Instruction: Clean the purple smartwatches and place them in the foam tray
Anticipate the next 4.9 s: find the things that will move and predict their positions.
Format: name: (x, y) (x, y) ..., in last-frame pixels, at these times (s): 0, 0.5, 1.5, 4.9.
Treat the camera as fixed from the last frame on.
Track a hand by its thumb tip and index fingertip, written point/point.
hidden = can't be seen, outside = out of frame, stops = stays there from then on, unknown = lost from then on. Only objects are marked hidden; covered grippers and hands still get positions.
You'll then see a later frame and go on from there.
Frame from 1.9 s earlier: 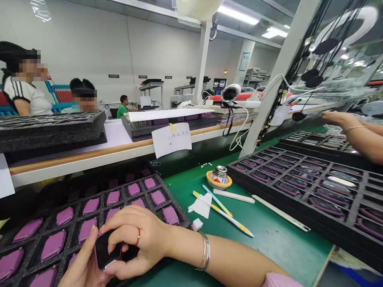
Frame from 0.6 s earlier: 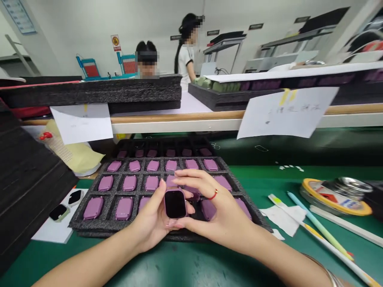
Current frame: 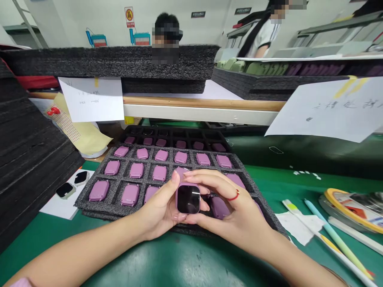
left hand: (178, 168)/(206, 193) (184, 168)/(197, 195) (183, 169)/(198, 199) unknown
right hand: (184, 215)/(185, 181) (213, 211)/(195, 207) (186, 215)/(185, 187) unknown

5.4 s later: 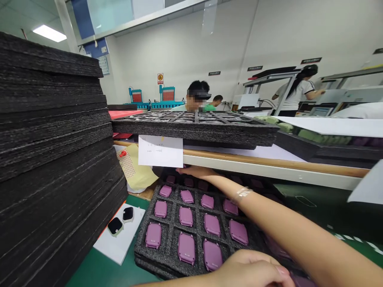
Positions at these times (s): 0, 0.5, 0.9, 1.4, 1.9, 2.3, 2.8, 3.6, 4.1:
purple smartwatch: hidden (299, 259) (307, 268) (314, 276) (316, 278) (318, 282) (310, 281) (317, 286) (312, 283)
purple smartwatch: hidden (282, 251) (288, 257) (295, 267) (296, 269) (298, 273) (291, 272) (297, 276) (293, 275)
purple smartwatch: hidden (265, 244) (271, 249) (278, 260) (278, 262) (278, 263) (273, 264) (277, 266) (277, 268)
left hand: (288, 266)/outside (259, 226)/(310, 263) (284, 244)/(290, 256) (283, 236)/(283, 269) outside/(294, 267) outside/(299, 271) outside/(283, 258) outside/(295, 271) outside/(288, 256)
right hand: (176, 169)/(176, 165) (264, 259)/(270, 226) (263, 265)/(271, 225) (265, 278)/(271, 234) (271, 283)/(271, 236) (272, 284)/(275, 238) (268, 284)/(278, 230) (271, 282)/(286, 220) outside/(293, 219)

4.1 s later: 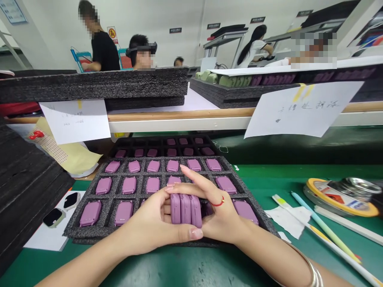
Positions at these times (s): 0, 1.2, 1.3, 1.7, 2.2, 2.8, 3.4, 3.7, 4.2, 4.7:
purple smartwatch: (196, 212) outside outside outside outside outside outside outside (223, 286) (221, 285)
purple smartwatch: (186, 210) (218, 286) outside outside outside outside outside outside (206, 282) (206, 285)
purple smartwatch: (175, 210) (201, 285) outside outside outside (209, 286) outside outside (188, 285) outside
left hand: (205, 232)/(194, 195) outside/(246, 267) outside outside outside/(238, 281) outside/(227, 261) outside/(238, 286) outside/(248, 281) outside/(229, 264) outside/(244, 285)
right hand: (175, 227)/(184, 166) (285, 272)/(206, 204) outside/(202, 208) outside/(204, 202) outside/(238, 221) outside/(224, 236) outside/(227, 263) outside/(207, 258) unknown

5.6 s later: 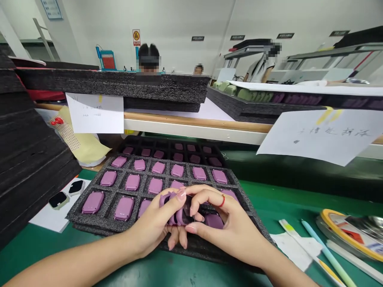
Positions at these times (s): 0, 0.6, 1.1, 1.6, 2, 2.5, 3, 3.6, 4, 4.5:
purple smartwatch: (186, 210) (182, 210) (181, 215) (181, 215) (182, 214) (184, 218) (185, 215) (185, 214) (184, 211) (193, 198)
purple smartwatch: (175, 210) (168, 214) (166, 217) (167, 216) (168, 216) (171, 213) (169, 213) (170, 213) (168, 210) (162, 206)
purple smartwatch: (166, 207) (161, 216) (160, 217) (160, 218) (161, 217) (163, 211) (162, 208) (162, 208) (160, 206) (159, 218)
left hand: (189, 191)/(190, 202) (176, 187)/(192, 203) (175, 191)/(192, 212) (176, 191)/(193, 203) (176, 190)/(191, 200) (184, 197)/(187, 211) (182, 194)/(192, 217) (182, 196)/(194, 215) (182, 198)/(188, 205) (168, 181)/(176, 201)
right hand: (185, 220)/(192, 218) (177, 227)/(182, 191) (177, 237)/(182, 196) (183, 231)/(192, 186) (212, 240)/(186, 228) (175, 229)/(175, 196) (182, 228)/(183, 194) (182, 216)/(177, 191) (188, 216)/(179, 185) (190, 203)/(191, 190)

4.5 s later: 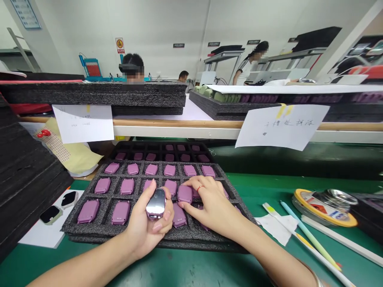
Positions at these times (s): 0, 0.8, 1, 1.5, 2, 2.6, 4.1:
purple smartwatch: (156, 203) (175, 210) (174, 211) (174, 213) (174, 212) (174, 212) hidden
purple smartwatch: (154, 214) (163, 216) (162, 215) (160, 217) (160, 216) (162, 219) (178, 221)
left hand: (160, 179)/(169, 197) (176, 185)/(181, 210) (175, 185)/(190, 206) (171, 185)/(191, 210) (174, 187)/(188, 208) (173, 190)/(185, 207) (178, 188)/(192, 225)
right hand: (183, 199)/(184, 186) (177, 208)/(179, 215) (207, 186)/(207, 195) (171, 226)/(170, 195) (191, 204)/(192, 179) (189, 225)/(175, 227) (190, 209)/(190, 190)

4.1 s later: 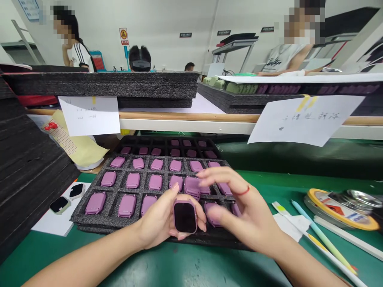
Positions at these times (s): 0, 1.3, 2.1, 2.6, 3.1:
purple smartwatch: (186, 217) (185, 209) (185, 208) (187, 211) (195, 183)
left hand: (187, 184)/(201, 221) (179, 180)/(202, 204) (180, 182)/(200, 205) (185, 183)/(196, 203) (188, 185)/(177, 208)
right hand: (199, 205)/(199, 186) (180, 225)/(182, 190) (193, 224)/(183, 221) (183, 225)/(185, 194) (194, 189)/(193, 170)

